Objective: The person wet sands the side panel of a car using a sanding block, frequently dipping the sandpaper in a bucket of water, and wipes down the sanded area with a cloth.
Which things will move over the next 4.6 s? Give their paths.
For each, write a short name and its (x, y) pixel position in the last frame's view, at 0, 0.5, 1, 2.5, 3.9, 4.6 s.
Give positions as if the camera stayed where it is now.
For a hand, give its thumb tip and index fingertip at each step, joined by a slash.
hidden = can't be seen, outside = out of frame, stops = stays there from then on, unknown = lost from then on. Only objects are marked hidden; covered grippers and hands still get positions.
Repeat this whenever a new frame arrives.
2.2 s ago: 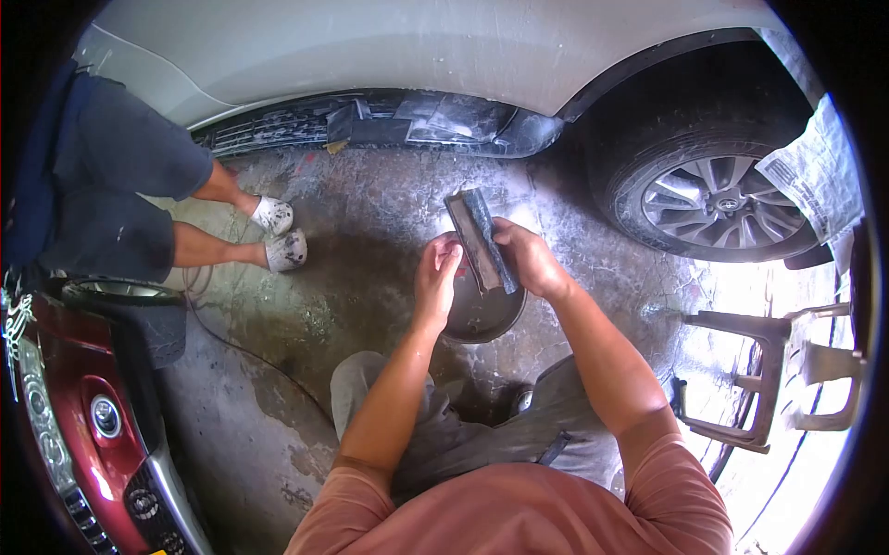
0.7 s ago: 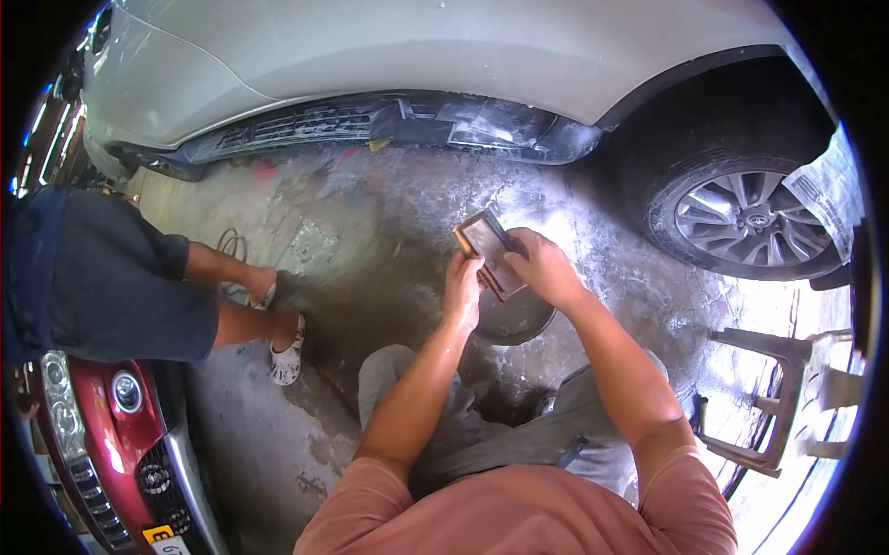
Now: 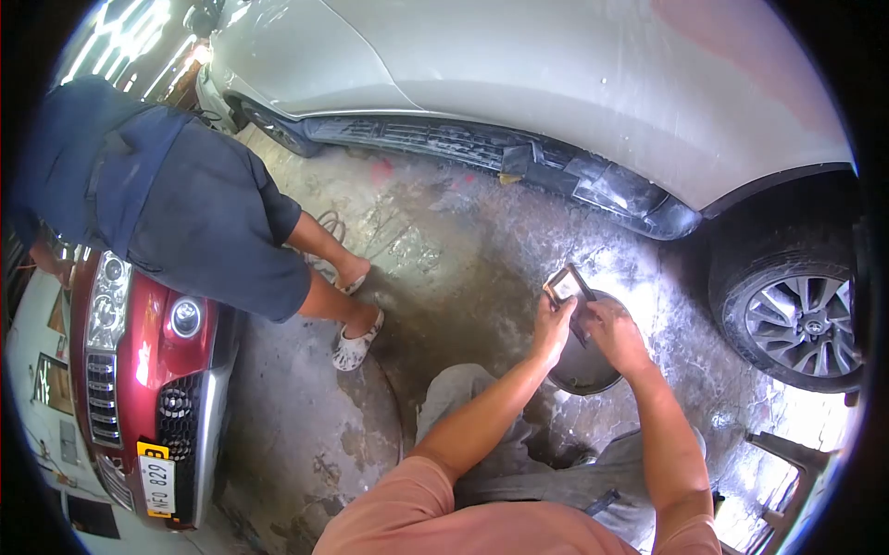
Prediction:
sanding block wrapped in dark sandpaper: (572, 301) (593, 309) (584, 335) (597, 304) (600, 307) (596, 312)
left hand: (573, 297)/(565, 287) (543, 279)/(579, 278) (582, 307)/(590, 307) (586, 300)/(589, 300) (596, 306)/(594, 298) (592, 305)/(588, 293)
right hand: (593, 325)/(593, 306) (610, 324)/(608, 296) (595, 343)/(580, 327) (598, 322)/(619, 297) (604, 323)/(613, 318) (612, 307)/(617, 300)

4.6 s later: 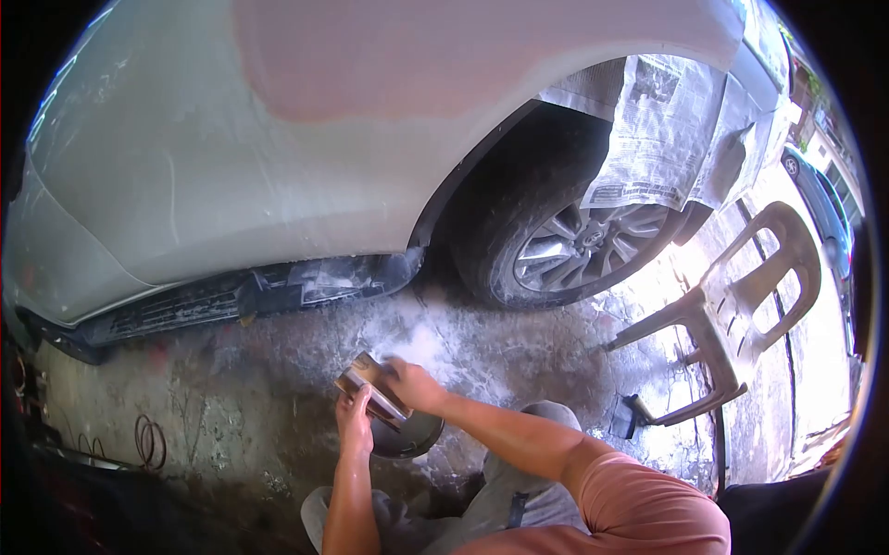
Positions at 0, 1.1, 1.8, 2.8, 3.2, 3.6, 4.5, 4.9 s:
sanding block wrapped in dark sandpaper: (375, 390) (373, 390) (369, 389) (368, 390) (366, 387) (365, 391) (361, 383) (357, 387)
right hand: (385, 377)/(387, 366) (382, 394)/(375, 382) (377, 396)/(369, 382) (378, 407)/(384, 391) (377, 404)/(382, 389) (381, 408)/(383, 391) (372, 392)/(363, 367) (372, 390)/(361, 378)

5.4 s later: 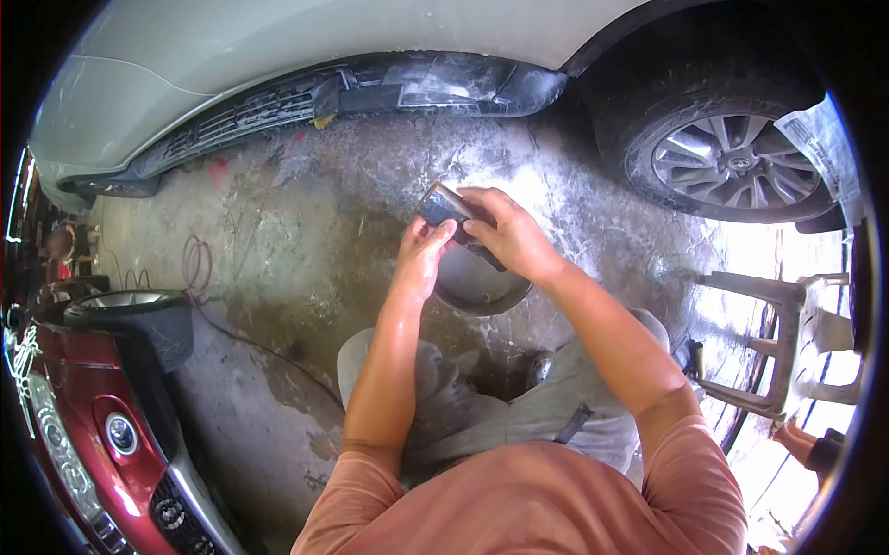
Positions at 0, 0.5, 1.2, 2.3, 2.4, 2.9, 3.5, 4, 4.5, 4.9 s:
sanding block wrapped in dark sandpaper: (460, 222) (467, 220) (492, 184) (500, 198) (519, 212) (555, 298) (691, 340) outside outside outside
left hand: (450, 218)/(448, 207) (464, 223)/(463, 205) (504, 291)/(498, 281) (496, 280)/(502, 270) (488, 280)/(486, 276) (514, 265)/(497, 249) unknown
right hand: (470, 223)/(464, 194) (476, 235)/(484, 215) (500, 205)/(516, 194) (505, 212)/(520, 208) (516, 221)/(533, 220) (532, 283)/(530, 296) (644, 266)/(663, 292) outside outside outside

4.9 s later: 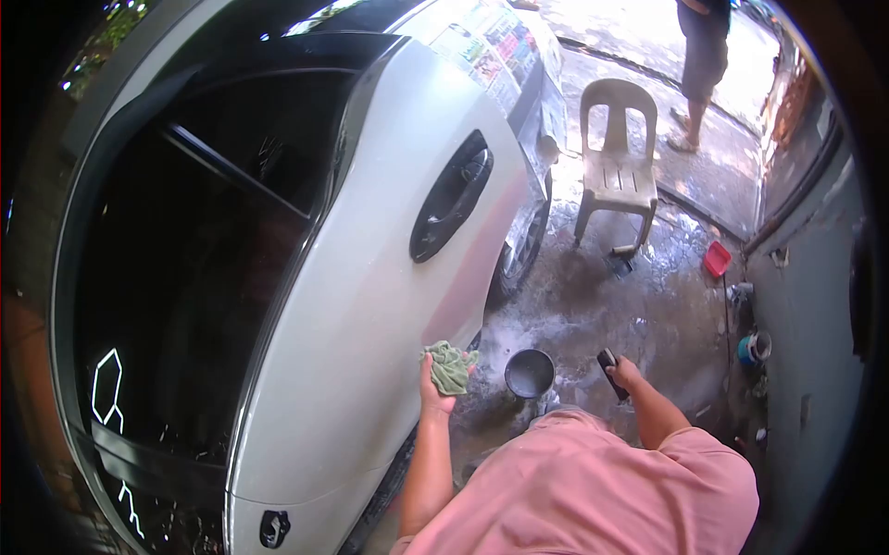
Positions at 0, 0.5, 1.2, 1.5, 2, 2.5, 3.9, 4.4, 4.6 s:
sanding block wrapped in dark sandpaper: (613, 375) (634, 443) (510, 265) (501, 238) (497, 239) (512, 221) (471, 281) (479, 270) (481, 270)
green cloth: (450, 368) (463, 311) (401, 177) (408, 176) (417, 181) (414, 178) (415, 178) (406, 182) (409, 181)
left hand: (428, 356)/(444, 347) (458, 331)/(469, 297) (395, 200)/(414, 159) (403, 185)/(421, 156) (411, 187)/(429, 159) (408, 188)/(429, 158) (414, 187)/(428, 160) (402, 194)/(410, 160) (400, 185)/(405, 159)
right hand: (607, 371)/(617, 364) (630, 435)/(640, 437) (515, 257)/(516, 259) (506, 227)/(508, 233) (499, 231)/(503, 238) (515, 209)/(519, 215) (475, 270)/(480, 270) (480, 259)/(485, 259) (479, 261)/(485, 260)

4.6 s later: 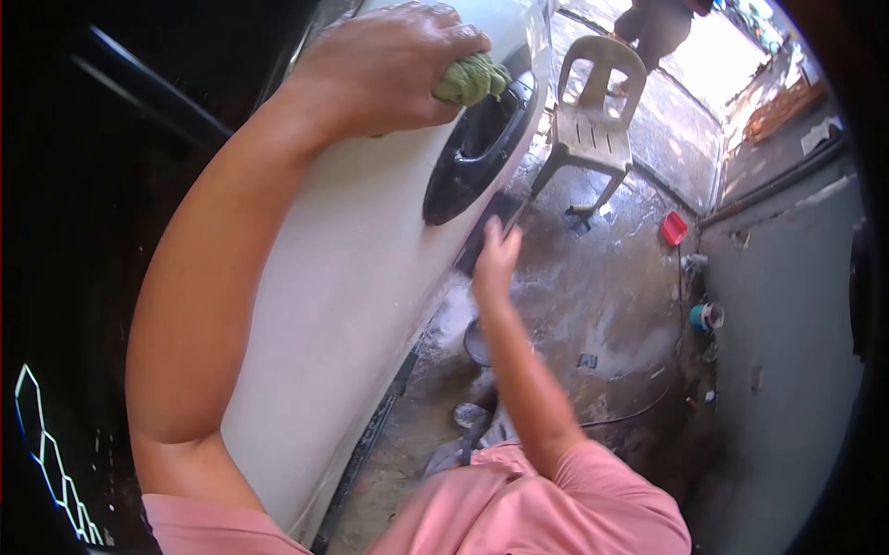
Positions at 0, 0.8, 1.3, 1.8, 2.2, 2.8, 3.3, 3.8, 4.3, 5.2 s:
sanding block wrapped in dark sandpaper: (490, 233) (522, 180) (517, 189) (531, 170) (513, 194) (546, 137) (544, 146) (522, 176) (530, 168) (540, 150)
green cloth: (471, 80) (473, 81) (471, 82) (519, 8) (520, 8) (527, 12) stops
left hand: (457, 83)/(466, 43) (449, 86)/(472, 37) (443, 90)/(478, 41) (489, 12)/outside (492, 11)/outside (502, 14)/outside (501, 12)/outside (505, 11)/outside (500, 12)/outside (499, 17)/outside
right hand: (492, 221)/(493, 220) (524, 164)/(522, 166) (519, 178)/(520, 178) (533, 156)/(532, 161) (520, 178)/(523, 177) (551, 122)/(548, 129) (549, 134)/(546, 139) (528, 161)/(529, 162) (537, 150)/(537, 151) (544, 138)/(543, 139)

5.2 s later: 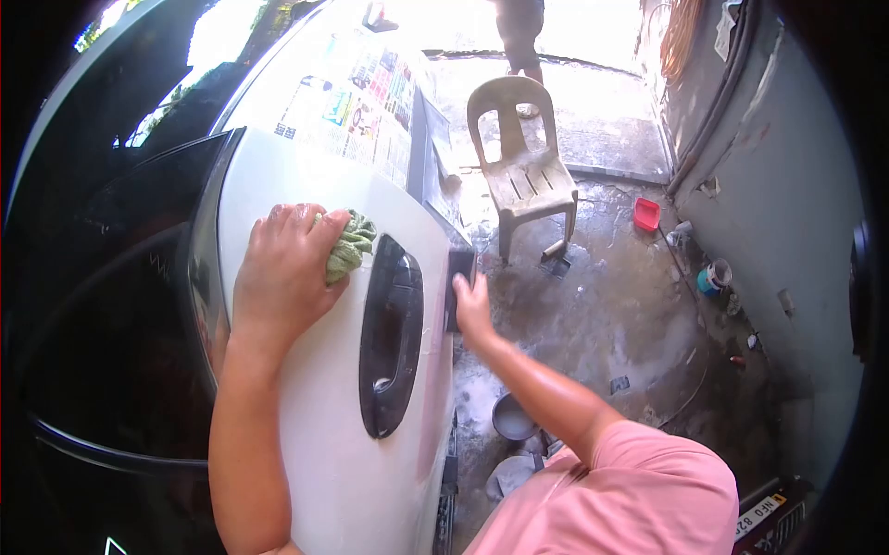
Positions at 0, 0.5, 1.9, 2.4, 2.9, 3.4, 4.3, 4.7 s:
sanding block wrapped in dark sandpaper: (460, 289) (465, 274) (468, 278) (453, 362) (443, 398) (439, 403) (440, 412) (441, 416)
right hand: (458, 277)/(459, 273) (463, 259)/(466, 262) (470, 266)/(473, 271) (456, 354)/(460, 344) (447, 385)/(450, 377) (439, 393)/(445, 387) (437, 405)/(445, 388) (443, 403)/(449, 389)

